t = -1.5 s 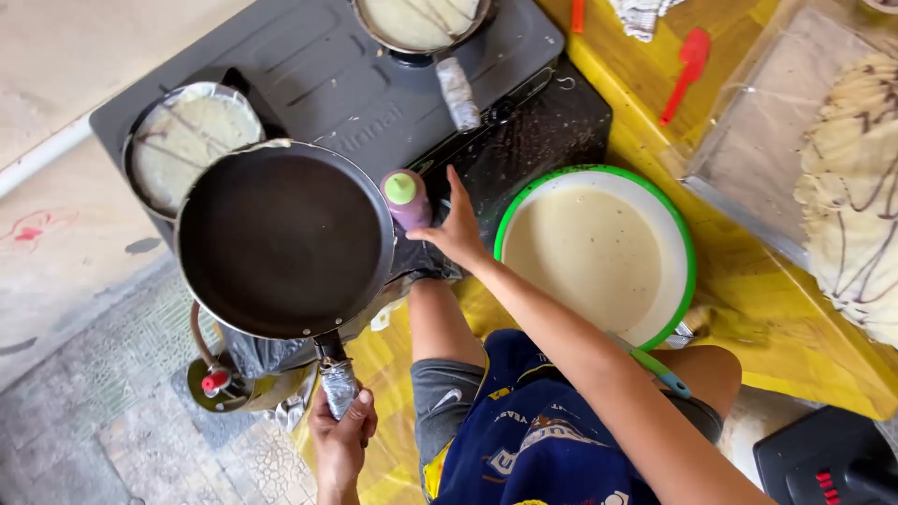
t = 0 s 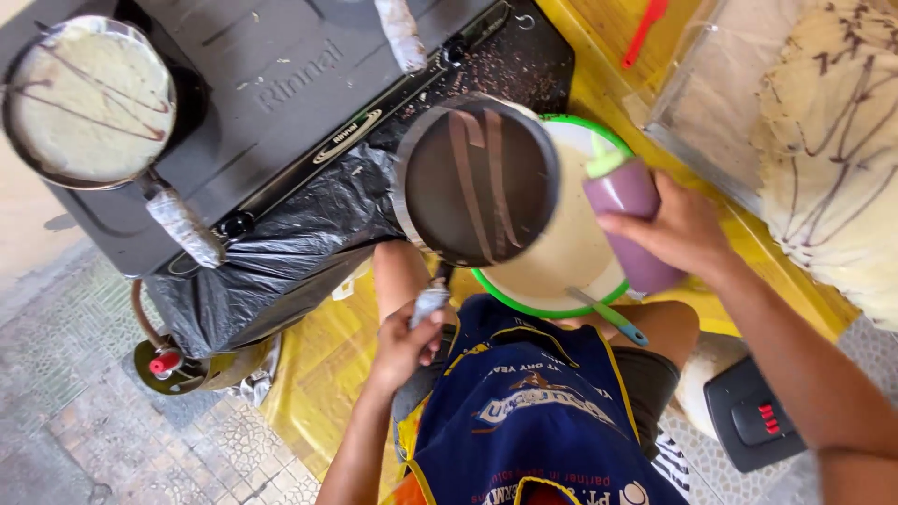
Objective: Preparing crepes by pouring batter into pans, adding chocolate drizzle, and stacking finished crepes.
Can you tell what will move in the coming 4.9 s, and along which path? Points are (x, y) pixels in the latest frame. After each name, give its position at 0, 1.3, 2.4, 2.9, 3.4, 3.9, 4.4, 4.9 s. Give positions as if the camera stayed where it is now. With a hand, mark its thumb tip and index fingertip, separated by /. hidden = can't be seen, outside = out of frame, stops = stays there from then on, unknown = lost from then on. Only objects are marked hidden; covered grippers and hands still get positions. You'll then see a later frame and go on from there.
black frying pan with wrapped handle: (477, 182) (516, 198) (526, 180) (598, 173) (600, 231) (625, 221) (589, 204) (593, 225)
purple squeeze bottle with green cap: (631, 217) (381, 134) stops
ladle with green handle: (606, 314) (635, 251) (630, 180) (622, 224) (629, 219) (669, 232) (689, 242) (599, 288)
left hand: (440, 314)/(439, 319) (470, 288)/(440, 295) (478, 267)/(481, 290) (539, 254)/(534, 279) (535, 290)/(514, 303) (542, 301)/(528, 312) (521, 286)/(507, 297) (504, 279)/(482, 289)
right hand: (600, 220)/(632, 195) (678, 272)/(680, 275) (711, 272)/(710, 236) (713, 317)/(703, 279) (680, 304)/(686, 267) (730, 329)/(744, 295) (741, 342)/(761, 308) (630, 328)/(623, 301)

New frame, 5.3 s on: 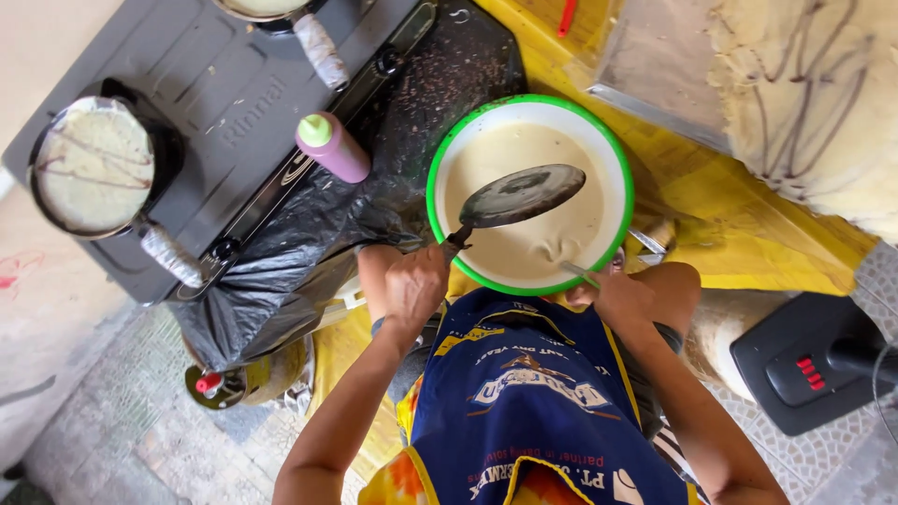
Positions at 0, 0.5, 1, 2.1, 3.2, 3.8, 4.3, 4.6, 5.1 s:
black frying pan with wrapped handle: (522, 196) (479, 176) (458, 152) (271, 7) stops
black frying pan with wrapped handle: (264, 6) (264, 6) outside outside (217, 198) (330, 221) (528, 212) (519, 203) (173, 239)
purple squeeze bottle with green cap: (333, 149) (333, 149) (333, 149) (333, 149) (333, 149) (425, 177) (619, 272) (634, 266) (350, 156)
ladle with green handle: (575, 271) (598, 279) (598, 279) (598, 279) (598, 279) (598, 279) (598, 279) (598, 279) (598, 259)
left hand: (441, 256)/(434, 268) (455, 262)/(439, 259) (462, 255)/(458, 275) (457, 181)/(508, 207) (369, 307)/(359, 292) (378, 325)/(376, 338) (505, 306)/(492, 321) (495, 304)/(484, 318) (317, 340)/(314, 344)
right hand: (584, 293)/(578, 264) (463, 141)/(462, 114) outside/(306, 13) (832, 147)/(896, 87) (401, 209)/(399, 250) (400, 213)/(419, 134) (584, 302)/(594, 237) (580, 285)/(612, 236) (337, 188)/(349, 131)

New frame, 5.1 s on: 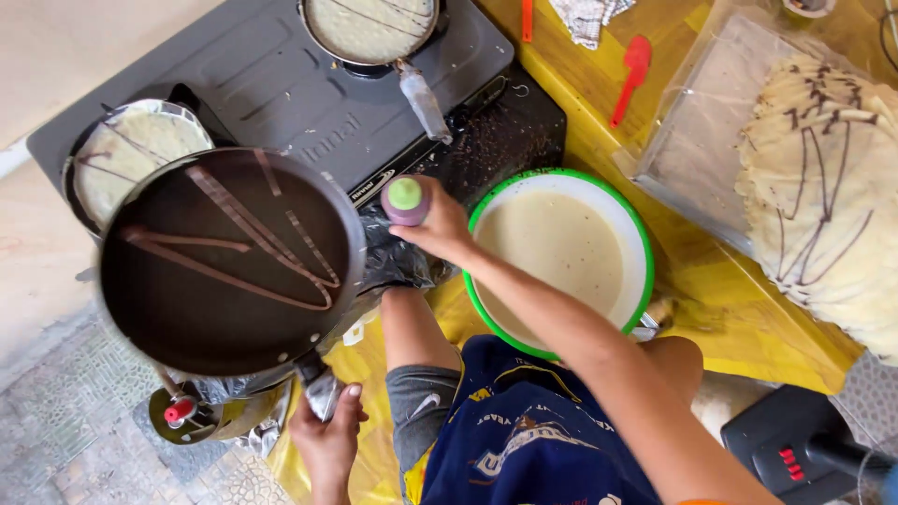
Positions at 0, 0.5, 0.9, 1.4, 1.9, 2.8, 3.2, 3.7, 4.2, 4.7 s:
black frying pan with wrapped handle: (229, 262) (447, 216) (535, 245) (545, 241) (538, 224) (601, 259) (619, 269) (654, 263) (640, 245) (633, 234)
purple squeeze bottle with green cap: (407, 202) (391, 191) stops
ladle with green handle: (620, 333) (621, 313) (622, 297) (656, 302) (642, 247) (652, 260) (657, 264) (682, 295) (685, 277) (655, 287)
left hand: (355, 386)/(347, 389) (444, 351)/(419, 358) (491, 326)/(457, 331) (504, 309)/(471, 321) (504, 291)/(489, 312) (551, 290)/(536, 315) (550, 333)/(527, 343) (574, 354)/(553, 364) (566, 340)/(549, 348) (561, 333)/(549, 337)
right hand: (393, 231)/(415, 179) (573, 326)/(574, 304) (657, 322)/(657, 320) (729, 357)/(727, 330) (715, 326)/(716, 293) (717, 340)/(725, 306) (704, 340)/(714, 311) (777, 386)/(768, 355) (770, 367)/(762, 341) (727, 366)/(729, 344)

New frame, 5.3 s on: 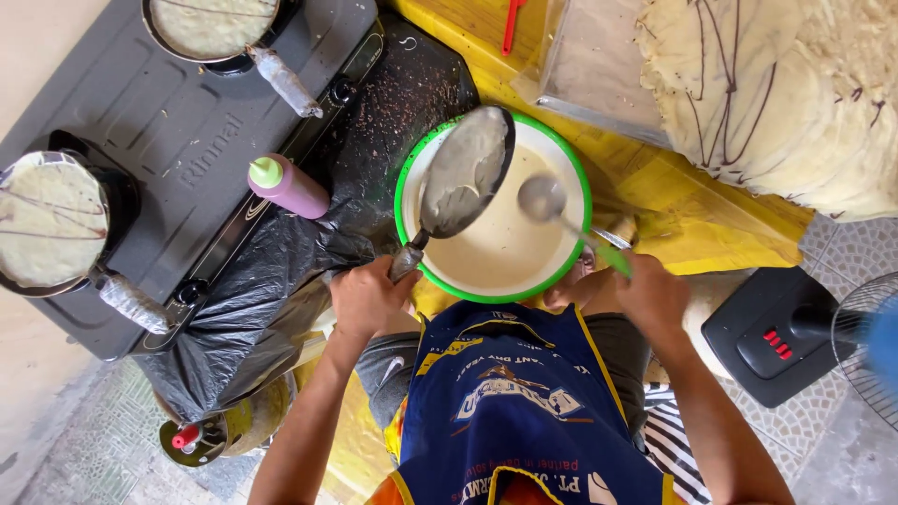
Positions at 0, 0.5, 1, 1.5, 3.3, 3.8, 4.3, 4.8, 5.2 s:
black frying pan with wrapped handle: (467, 171) (503, 195) (477, 203) (448, 217) (57, 223) stops
black frying pan with wrapped handle: (46, 223) (46, 223) (46, 223) (46, 223) outside (268, 181) (202, 302) (453, 225) (479, 222)
purple squeeze bottle with green cap: (289, 187) (289, 187) (289, 187) (289, 187) (289, 187) (289, 187) (288, 187) (496, 230) (574, 258)
ladle with green handle: (572, 227) (543, 275) (538, 278) hidden (563, 285) stops
left hand: (418, 276)/(383, 283) (405, 268)/(397, 274) (399, 281)/(403, 282) (372, 275)/(371, 271) (190, 318)/(189, 299) (429, 295)/(422, 284) (301, 399)/(301, 405) (449, 333)/(442, 339) (465, 332)/(458, 337)
right hand: (617, 275)/(620, 258) (561, 303)/(549, 276) (526, 286)/(535, 263) (153, 299)/(198, 285) (774, 125)/(832, 57) (416, 269)/(392, 300) (271, 207)/(294, 153) (475, 259)/(488, 210) (535, 282)/(560, 236)

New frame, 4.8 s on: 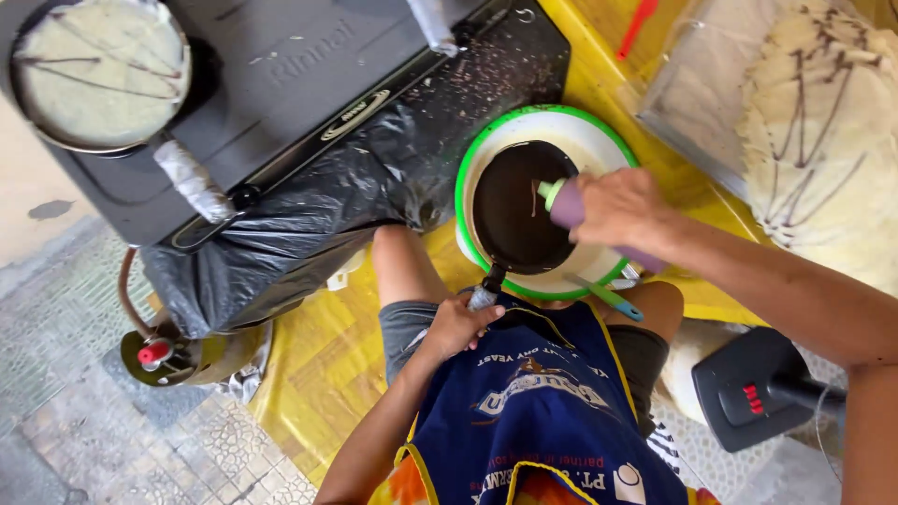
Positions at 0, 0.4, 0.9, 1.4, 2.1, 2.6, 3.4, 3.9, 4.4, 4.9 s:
black frying pan with wrapped handle: (529, 206) (567, 210) (222, 168) (383, 146) (528, 166) (555, 177) (540, 137) (599, 190) (628, 179) (631, 176)
purple squeeze bottle with green cap: (596, 222) (675, 269) (419, 140) (394, 134) (362, 127) stops
ladle with green handle: (605, 295) (605, 295) hidden hidden (656, 235) (641, 225) (651, 173) (650, 189) (689, 190) (710, 190)
left hand: (502, 310)/(487, 315) (527, 314)/(512, 317) (354, 322)/(345, 322) (418, 303)/(407, 313) (480, 259)/(448, 266) (502, 244)/(486, 262) (508, 254)/(506, 267) (546, 227)/(528, 253) (547, 267)/(529, 278) (543, 267)/(529, 279)
right hand: (568, 244)/(588, 201) (633, 281)/(658, 245) (405, 173)/(426, 112) (490, 220)/(495, 196) (706, 268)/(705, 266) (696, 284)/(699, 255) (724, 253)/(719, 222) (700, 263)/(707, 230) (724, 272)/(741, 245) (737, 273)/(764, 247)

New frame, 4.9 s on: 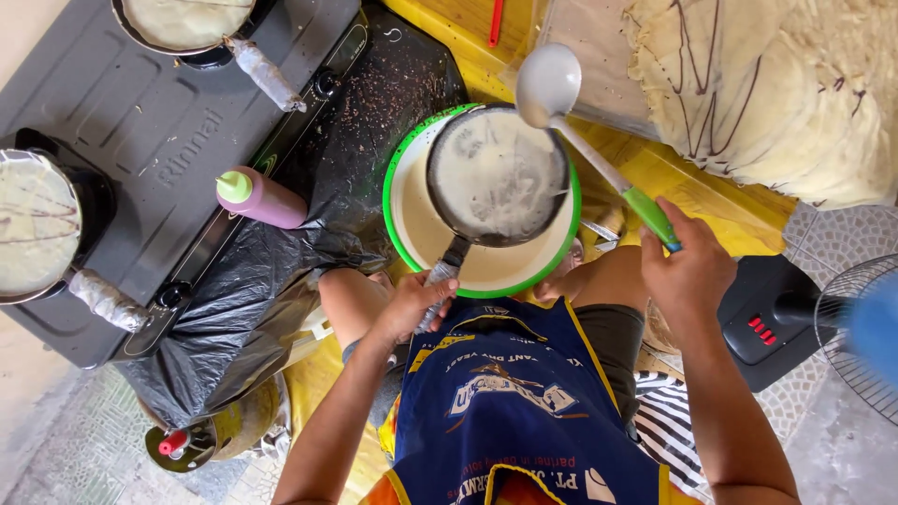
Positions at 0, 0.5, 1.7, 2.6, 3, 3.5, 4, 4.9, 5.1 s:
black frying pan with wrapped handle: (187, 17) (187, 17) (187, 17) outside (526, 3) outside (734, 17) (160, 259) (154, 295)
black frying pan with wrapped handle: (498, 175) (477, 172) (476, 192) (375, 89) outside (201, 8) stops
ladle with green handle: (595, 157) (558, 183) (542, 272) (559, 277) (559, 277) (559, 277) (559, 277) (559, 277) hidden
left hand: (457, 281)/(451, 294) (451, 274)/(440, 291) (415, 284)/(400, 279) (387, 201)/(387, 213) (249, 60)/(271, 80) (378, 199)/(431, 230) (427, 255)/(449, 272) (329, 352)/(320, 347) (292, 396)/(283, 389)
right hand: (646, 231)/(658, 200) (603, 247)/(613, 222) (535, 277)/(551, 272) outside/(275, 19) (618, 134)/(584, 130) (735, 164)/(750, 139) (803, 137)/(805, 88) (333, 227)/(342, 237) (256, 244)/(272, 159)

